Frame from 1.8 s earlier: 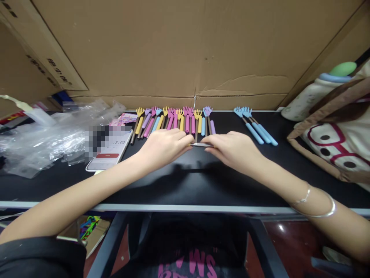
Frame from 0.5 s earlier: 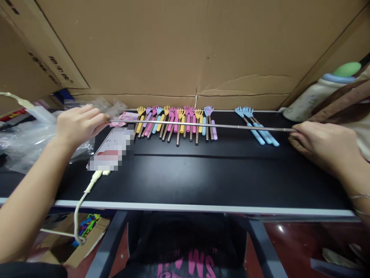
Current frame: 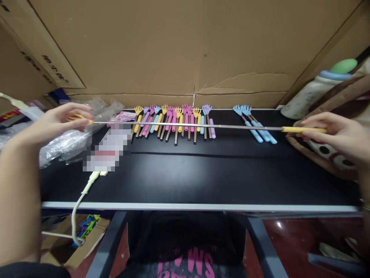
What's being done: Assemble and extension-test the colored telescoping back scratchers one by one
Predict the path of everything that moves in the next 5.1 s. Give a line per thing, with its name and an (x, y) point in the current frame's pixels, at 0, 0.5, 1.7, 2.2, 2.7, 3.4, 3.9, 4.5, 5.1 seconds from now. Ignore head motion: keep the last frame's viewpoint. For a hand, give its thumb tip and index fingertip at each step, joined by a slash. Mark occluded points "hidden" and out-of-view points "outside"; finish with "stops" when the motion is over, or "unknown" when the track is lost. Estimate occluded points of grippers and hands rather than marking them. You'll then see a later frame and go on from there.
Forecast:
yellow telescoping back scratcher: (199, 125) (197, 117) (199, 123) (205, 127) (202, 133) (201, 131) (205, 138) (202, 136) (203, 150)
left hand: (92, 124)/(90, 111) (74, 99)/(70, 100) (127, 125)/(127, 104) (134, 130)/(135, 126) (155, 133)/(157, 131) (151, 132)/(150, 128) (175, 142)/(173, 137) (175, 137)/(177, 131) (173, 157)/(175, 149)

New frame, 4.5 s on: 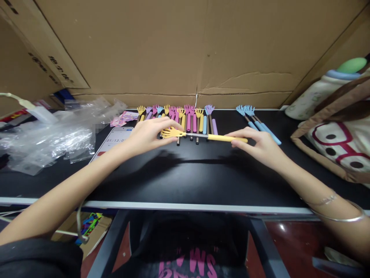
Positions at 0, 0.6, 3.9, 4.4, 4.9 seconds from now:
yellow telescoping back scratcher: (205, 137) (206, 150) (206, 154) stops
left hand: (178, 137)/(180, 131) (176, 158)/(177, 149) (174, 155)/(175, 148) stops
right hand: (230, 141)/(224, 137) (229, 153)/(229, 152) unknown

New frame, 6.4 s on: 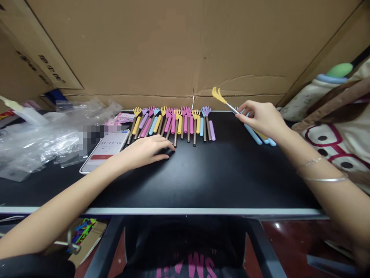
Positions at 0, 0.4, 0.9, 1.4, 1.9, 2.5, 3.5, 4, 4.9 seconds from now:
yellow telescoping back scratcher: (239, 114) (241, 124) (240, 126) (240, 127) (235, 120) stops
purple claw with metal shaft: (208, 124) (208, 124) (208, 124) (208, 124) (208, 124) (208, 124) (208, 124) (218, 128) (210, 119)
purple handle grip: (212, 130) (212, 130) (212, 130) (212, 130) (212, 130) (212, 130) (212, 130) (224, 133) (225, 125)
right hand: (236, 117)/(236, 115) (237, 123)/(237, 119) (236, 123)/(236, 122) (237, 123)/(234, 124) (227, 156)/(224, 157) (230, 161)/(224, 159) (209, 118)/(209, 119) (213, 126)/(214, 119) (214, 125)/(208, 118)

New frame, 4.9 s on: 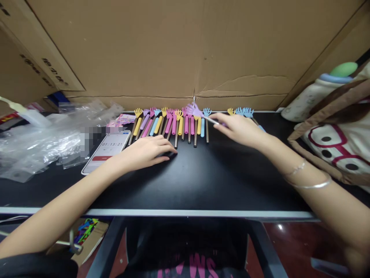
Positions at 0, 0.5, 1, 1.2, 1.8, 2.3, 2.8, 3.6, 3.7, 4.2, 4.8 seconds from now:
purple claw with metal shaft: (210, 120) (195, 161) (192, 161) (192, 160) (188, 159) (174, 136) (172, 140) stops
purple handle grip: (225, 126) (230, 157) (224, 148) (233, 146) (237, 132) (232, 129) (226, 139) (225, 144) (225, 144) (225, 146) (226, 150)
left hand: (170, 157)/(175, 153) (182, 165)/(186, 158) (173, 158)/(176, 159) (177, 159)/(179, 156) (185, 157)/(184, 156) (172, 138)/(170, 136) (175, 139)/(173, 139) (176, 140)/(178, 138) (176, 140)/(178, 138) (177, 141)/(180, 139) (178, 143)/(182, 141)
right hand: (215, 125)/(209, 119) (202, 165)/(193, 159) (218, 148)/(211, 148) (221, 136)/(217, 135) (228, 131)/(222, 127) (223, 130)/(218, 126) (217, 139)/(212, 137) (214, 146)/(208, 142) (214, 147)/(208, 142) (214, 147)/(208, 143) (214, 149)/(211, 152)

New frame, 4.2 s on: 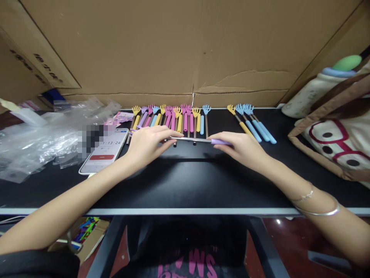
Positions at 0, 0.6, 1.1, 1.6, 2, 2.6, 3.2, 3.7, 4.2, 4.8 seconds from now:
right hand: (214, 144)/(208, 141) (214, 146)/(211, 150) (215, 143)/(211, 142) (214, 145)/(210, 143) (213, 147)/(209, 148) (216, 143)/(214, 140) (215, 143)/(213, 139) (213, 148)/(211, 152) (215, 144)/(213, 143) (214, 144)/(213, 142)

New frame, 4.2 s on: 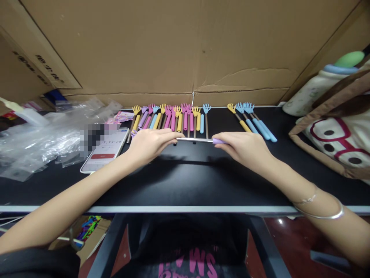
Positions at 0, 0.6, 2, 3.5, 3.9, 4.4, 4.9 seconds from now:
left hand: (177, 139)/(181, 137) (179, 140)/(182, 138) (179, 141)/(183, 140) (180, 143)/(183, 142) (179, 144)/(184, 145) (181, 142)/(184, 141) (181, 143)/(184, 141)

